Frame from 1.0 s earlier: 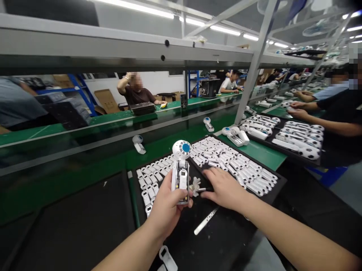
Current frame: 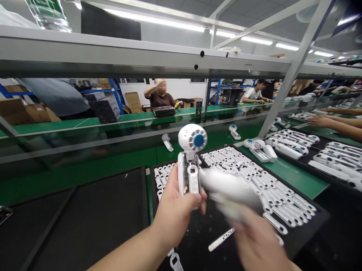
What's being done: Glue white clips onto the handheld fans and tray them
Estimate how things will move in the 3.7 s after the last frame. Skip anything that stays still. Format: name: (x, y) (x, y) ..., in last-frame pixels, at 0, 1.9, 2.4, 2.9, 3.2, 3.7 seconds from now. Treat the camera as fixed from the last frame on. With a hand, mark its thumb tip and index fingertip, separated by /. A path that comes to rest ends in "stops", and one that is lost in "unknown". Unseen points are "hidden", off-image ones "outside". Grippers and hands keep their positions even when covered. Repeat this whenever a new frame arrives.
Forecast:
padded mallet with black handle: (233, 207) (230, 201) (230, 201) (230, 201) (230, 201) (218, 204)
white handheld fan with blue center: (191, 164) (193, 147) stops
white handheld fan with blue center: hidden hidden hidden hidden (212, 195) (194, 194)
white plastic clip: hidden (249, 194) (244, 182) (243, 200) (220, 220) (194, 210)
right hand: (232, 217)/(224, 218) (258, 193)/(241, 192) (246, 187)/(237, 177) (245, 196)/(237, 188) (222, 221)/(217, 205) (228, 216)/(227, 206)

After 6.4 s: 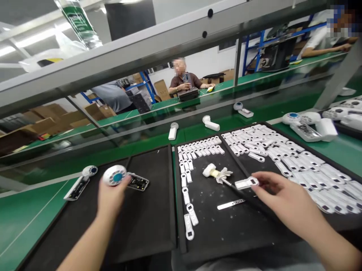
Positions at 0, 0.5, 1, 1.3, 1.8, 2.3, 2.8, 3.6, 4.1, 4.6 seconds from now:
padded mallet with black handle: (227, 182) (227, 182) (227, 182) (227, 176) (265, 206) (232, 223) (223, 211) (221, 160) (256, 206) hidden
white handheld fan with blue center: (126, 179) (191, 165) (208, 171) (180, 164) (186, 163) (185, 168) (189, 166) (203, 191) (186, 179) (184, 175)
white plastic clip: (247, 183) (217, 189) (213, 184) (184, 173) (191, 176) (187, 177) (192, 178) (206, 204) (192, 187) (189, 188)
left hand: (130, 176)/(120, 172) (197, 176)/(193, 166) (217, 198)/(204, 166) (191, 183)/(184, 162) (199, 192)/(192, 169) (189, 178)/(189, 169) (178, 168)/(193, 169) (221, 226)/(210, 200) (207, 198)/(194, 183) (190, 184)/(190, 179)
right hand: (254, 186)/(252, 179) (217, 188)/(222, 182) (215, 188)/(214, 176) (241, 186)/(241, 189) (242, 217)/(231, 207) (246, 234)/(238, 222) (246, 233)/(237, 225) (239, 184)/(235, 185) (252, 227)/(243, 218) unknown

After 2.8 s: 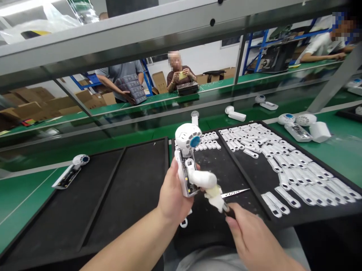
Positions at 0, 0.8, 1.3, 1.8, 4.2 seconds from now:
padded mallet with black handle: (219, 202) (221, 152) (253, 197) hidden (228, 169)
white handheld fan with blue center: (187, 158) (203, 182) (182, 170) (179, 166) (173, 159)
white plastic clip: (190, 170) (203, 195) (190, 179) (186, 179) (175, 178)
left hand: (177, 159)/(191, 162) (217, 216)/(206, 192) (204, 190)/(192, 175) (188, 176)/(188, 171) (180, 164)/(187, 154)
right hand: (239, 224)/(230, 216) (235, 177)/(231, 179) (245, 217)/(236, 210) unknown

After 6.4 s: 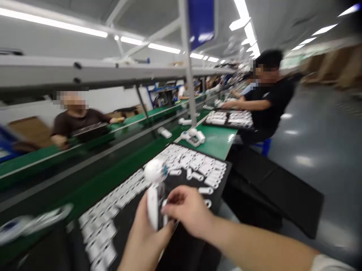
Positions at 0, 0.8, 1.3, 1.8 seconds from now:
padded mallet with black handle: hidden hidden (184, 176) (197, 195)
white handheld fan with blue center: (156, 192) (138, 199) (49, 216) (60, 213)
white plastic clip: (165, 211) (153, 211) (79, 216) (89, 219)
left hand: (170, 210)/(156, 187) (157, 225)/(146, 193) (94, 226)/(90, 203) (99, 240)/(97, 203)
right hand: (156, 216)/(165, 205) (157, 220)/(157, 200) (180, 203)/(175, 202) (175, 225)/(168, 218)

